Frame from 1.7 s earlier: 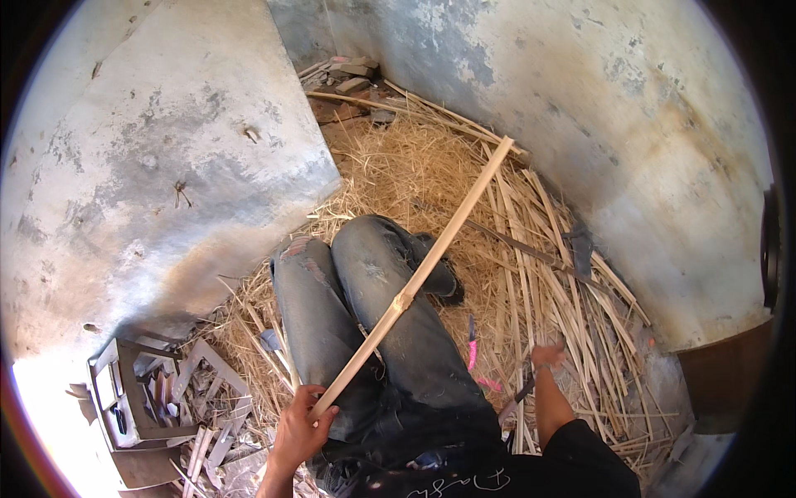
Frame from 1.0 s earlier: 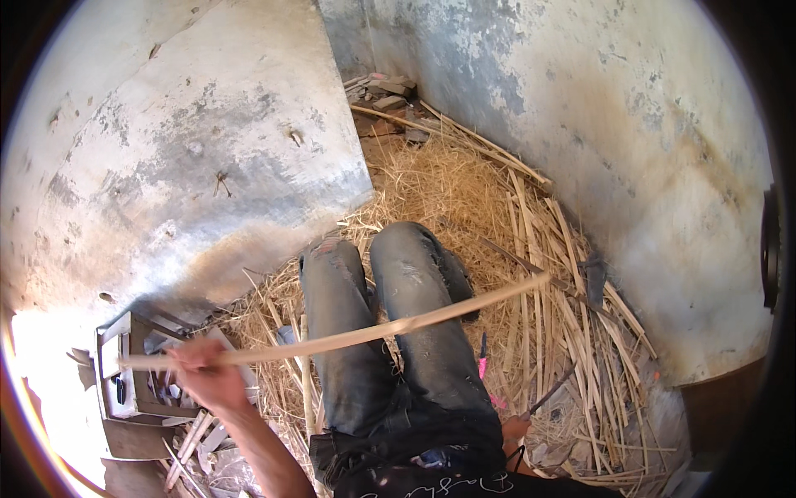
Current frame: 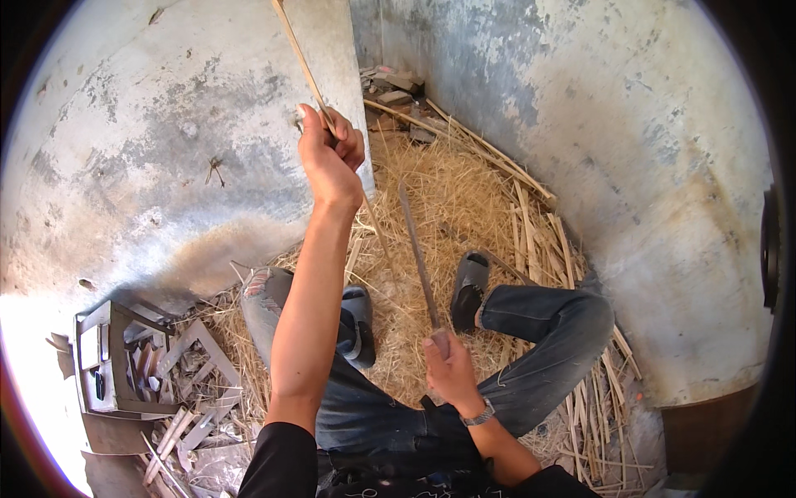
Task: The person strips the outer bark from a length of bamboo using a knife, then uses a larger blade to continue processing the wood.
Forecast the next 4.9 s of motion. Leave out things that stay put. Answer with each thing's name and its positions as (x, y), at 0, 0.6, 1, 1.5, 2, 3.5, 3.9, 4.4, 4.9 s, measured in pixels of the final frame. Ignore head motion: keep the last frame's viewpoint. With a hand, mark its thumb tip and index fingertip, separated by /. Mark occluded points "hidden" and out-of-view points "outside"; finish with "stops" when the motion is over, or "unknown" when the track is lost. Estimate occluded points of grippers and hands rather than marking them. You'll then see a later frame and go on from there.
long bamboo strip: (338, 137) (344, 139) (348, 140) (338, 154) (335, 140) (291, 195) (379, 254) (527, 148) (401, 170)
long dark machete: (423, 276) (404, 320) (446, 235) (608, 246) (467, 251) (482, 263) (499, 205) (577, 114) (340, 113)
left hand: (302, 100)/(337, 134) (311, 106)/(339, 141) (331, 104)/(354, 143) (307, 108)/(338, 143) (308, 112)/(335, 144) (117, 283)/(150, 292) (194, 307)/(233, 324) (362, 256)/(351, 223) (420, 108)/(389, 81)
right hand: (428, 343)/(431, 346) (434, 359)/(433, 353) (441, 328)/(445, 334) (491, 332)/(476, 331) (455, 333)/(453, 345) (461, 326)/(459, 333) (472, 203)/(463, 206) (489, 151)/(513, 161) (391, 258)/(402, 240)

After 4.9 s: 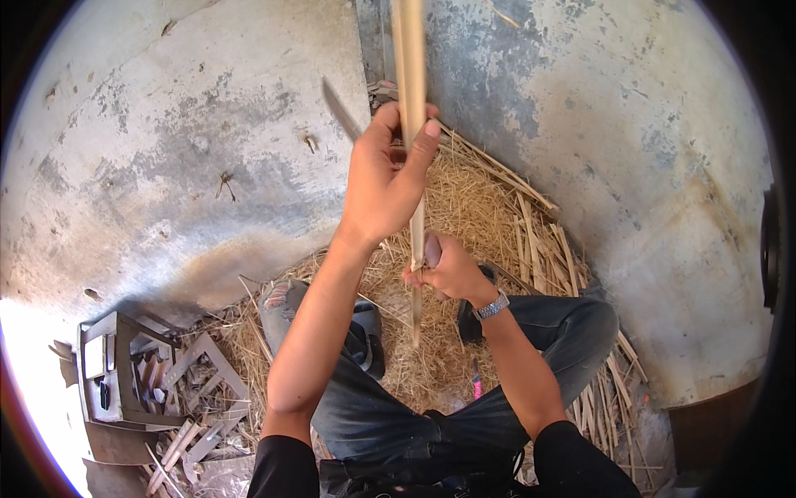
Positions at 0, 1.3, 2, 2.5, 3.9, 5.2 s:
long bamboo strip: (415, 187) (373, 159) (370, 156) (375, 172) (370, 165) (412, 159)
long dark machete: (353, 131) (432, 275) (466, 291) (428, 292) (518, 301) (456, 311)
left hand: (436, 128)/(405, 102) (343, 128)/(376, 162) (337, 114)/(378, 148) (297, 43)/(345, 86) (282, 44)/(324, 94) (343, 27)/(374, 92)
right hand: (404, 271)/(414, 254) (450, 326)/(445, 345) (479, 343)/(474, 364) (455, 350)/(449, 367) (528, 353)/(531, 362) (491, 348)/(472, 369)

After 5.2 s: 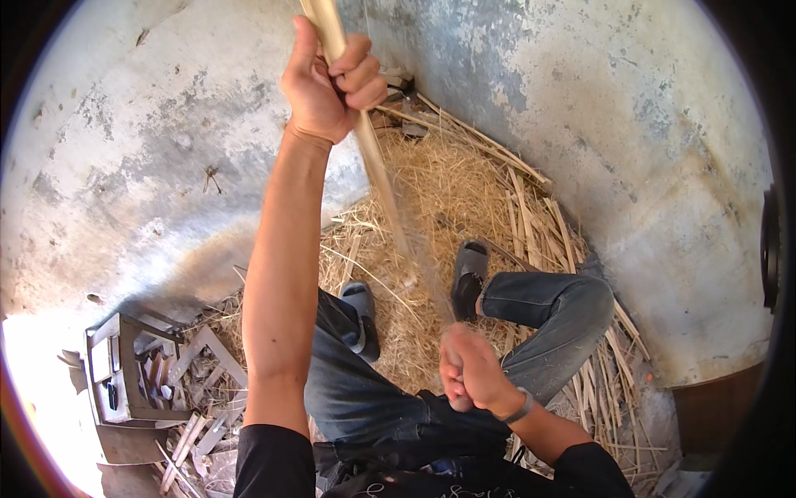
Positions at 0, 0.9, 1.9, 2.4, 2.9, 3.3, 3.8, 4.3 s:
long bamboo strip: (366, 137) (339, 151) (344, 143) (345, 146) (337, 161) (348, 163) (342, 168) (351, 166)
long dark machete: (433, 289) (518, 212) (424, 310) (430, 285) (426, 251) (440, 237) (456, 227) (466, 213)
left hand: (283, 19)/(322, 77) (254, 36)/(283, 87) (290, 28)/(308, 81) (284, 23)/(308, 79) (310, 123)/(334, 162) (325, 127)/(345, 167) (319, 132)/(340, 168) (333, 130)/(351, 165)
right hand: (470, 326)/(453, 348) (501, 313)/(481, 331) (448, 342)/(441, 366) (447, 320)/(438, 349) (440, 306)/(433, 324) (465, 287)/(441, 319) (472, 296)/(452, 327) (470, 302)/(458, 332)

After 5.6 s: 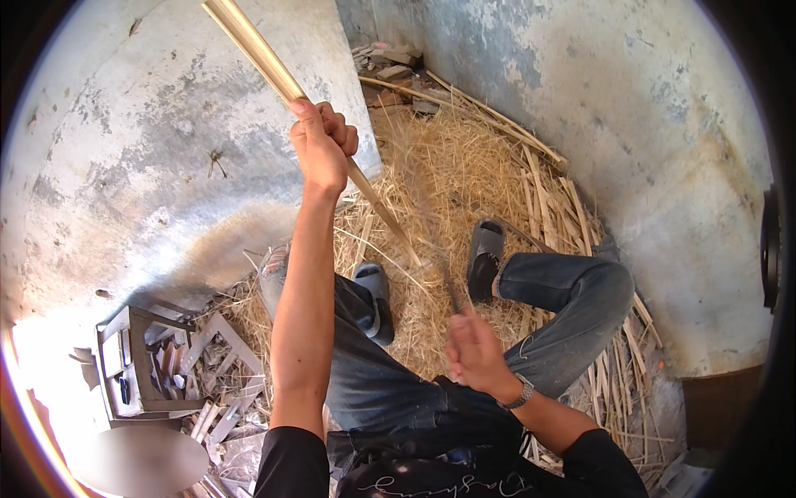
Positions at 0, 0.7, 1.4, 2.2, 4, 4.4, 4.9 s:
long bamboo strip: (336, 149) (353, 143) (349, 138) (303, 172) (349, 143) (340, 142) (349, 142)
long dark machete: (443, 268) (426, 275) (417, 281) (433, 284) (490, 195) (479, 196) (472, 222)
left hand: (287, 98)/(317, 139) (308, 74)/(334, 116) (303, 75)/(330, 115) (236, 121)/(270, 154) (306, 84)/(330, 127) (298, 98)/(325, 137) (300, 107)/(334, 143)
right hand: (461, 314)/(456, 335) (435, 301)/(439, 313) (419, 300)/(420, 314) (436, 295)/(434, 316) (517, 263)/(498, 296) (501, 276)/(489, 302) (493, 280)/(482, 306)

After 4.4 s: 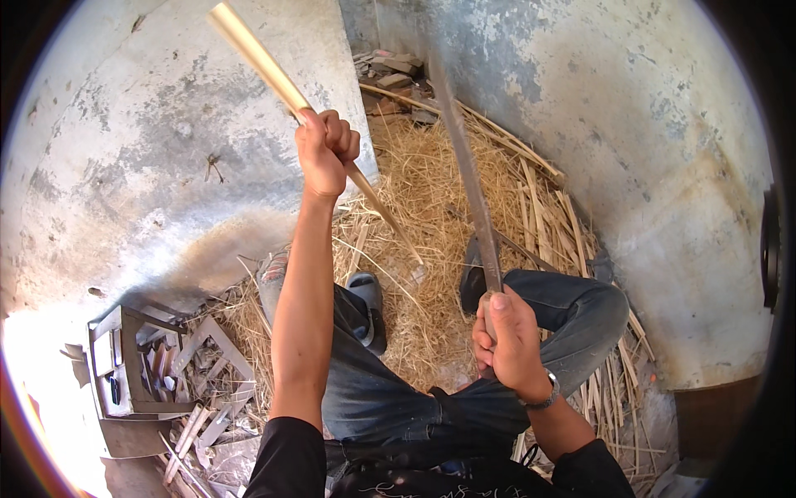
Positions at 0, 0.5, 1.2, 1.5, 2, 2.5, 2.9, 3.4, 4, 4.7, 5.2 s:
long bamboo strip: (338, 152) (348, 153) (339, 152) (350, 145) (352, 150) (355, 144) (241, 203) (357, 295) (365, 303) (392, 266) (411, 270)
long dark machete: (478, 212) (469, 236) (453, 258) (444, 235) (510, 210) (457, 250) (600, 317) (583, 348) (568, 354) (539, 364) (539, 364)
left hand: (297, 105)/(324, 146) (299, 116)/(332, 153) (304, 116)/(333, 135) (330, 117)/(346, 134) (342, 111)/(346, 135) (346, 108)/(350, 134) (187, 170)/(205, 206) (187, 391)/(207, 386) (233, 400)/(245, 385) (273, 403)/(304, 402) (333, 365)/(312, 345)
right hand: (496, 293)/(483, 318) (488, 295)/(476, 320) (472, 318)/(466, 344) (472, 315)/(468, 338) (503, 310)/(482, 335) (472, 333)/(461, 351) (582, 343)/(569, 350) (566, 366)/(562, 374) (409, 259)/(420, 240) (582, 245)/(586, 241) (475, 363)/(484, 357)

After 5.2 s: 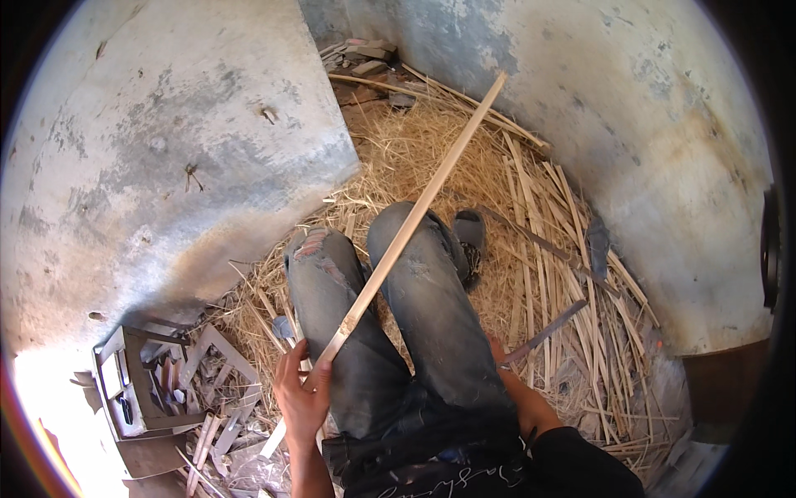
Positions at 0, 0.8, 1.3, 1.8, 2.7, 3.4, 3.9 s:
long bamboo strip: (388, 259) (398, 289) (411, 287) (406, 293) (409, 311) (394, 320) (386, 324)
small pink-handled knife: hidden hidden (436, 278) (422, 307) (453, 242) (462, 203) (504, 109)
left hand: (322, 363)/(299, 346) (378, 374)/(381, 363) (394, 352)/(405, 358) (386, 366)/(392, 371) (372, 417)/(380, 424) (344, 437)/(353, 445) (330, 438)/(338, 446)
right hand: (473, 344)/(481, 337) (518, 266)/(512, 275) (428, 293)/(465, 294) (424, 299)/(459, 294) (444, 263)/(480, 265) (455, 221)/(488, 235) (511, 121)/(532, 158)

